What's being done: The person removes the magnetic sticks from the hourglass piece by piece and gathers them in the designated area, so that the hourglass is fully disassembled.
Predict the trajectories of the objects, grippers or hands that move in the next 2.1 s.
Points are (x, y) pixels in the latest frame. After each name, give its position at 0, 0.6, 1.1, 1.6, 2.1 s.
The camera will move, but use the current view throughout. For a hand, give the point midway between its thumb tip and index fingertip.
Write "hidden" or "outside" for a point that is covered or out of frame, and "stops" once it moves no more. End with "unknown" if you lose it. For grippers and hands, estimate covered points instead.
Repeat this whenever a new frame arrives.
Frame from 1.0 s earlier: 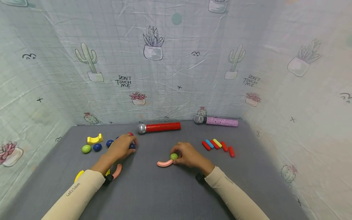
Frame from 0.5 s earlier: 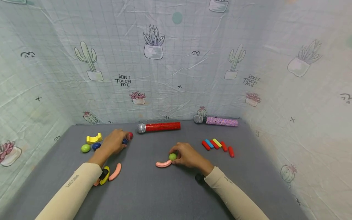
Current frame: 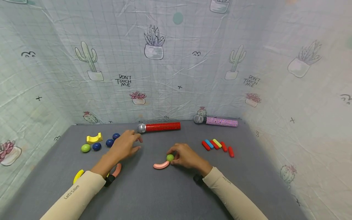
green magnetic ball: (170, 158) (165, 158) (164, 153) (149, 146) (133, 143)
pink curved magnetic stick: (162, 166) (160, 164) (139, 165) (129, 169) (121, 171)
left hand: (139, 147) (158, 165) (143, 167) (131, 170) (123, 173)
right hand: (167, 159) (162, 159) (162, 155) (146, 148) (130, 144)

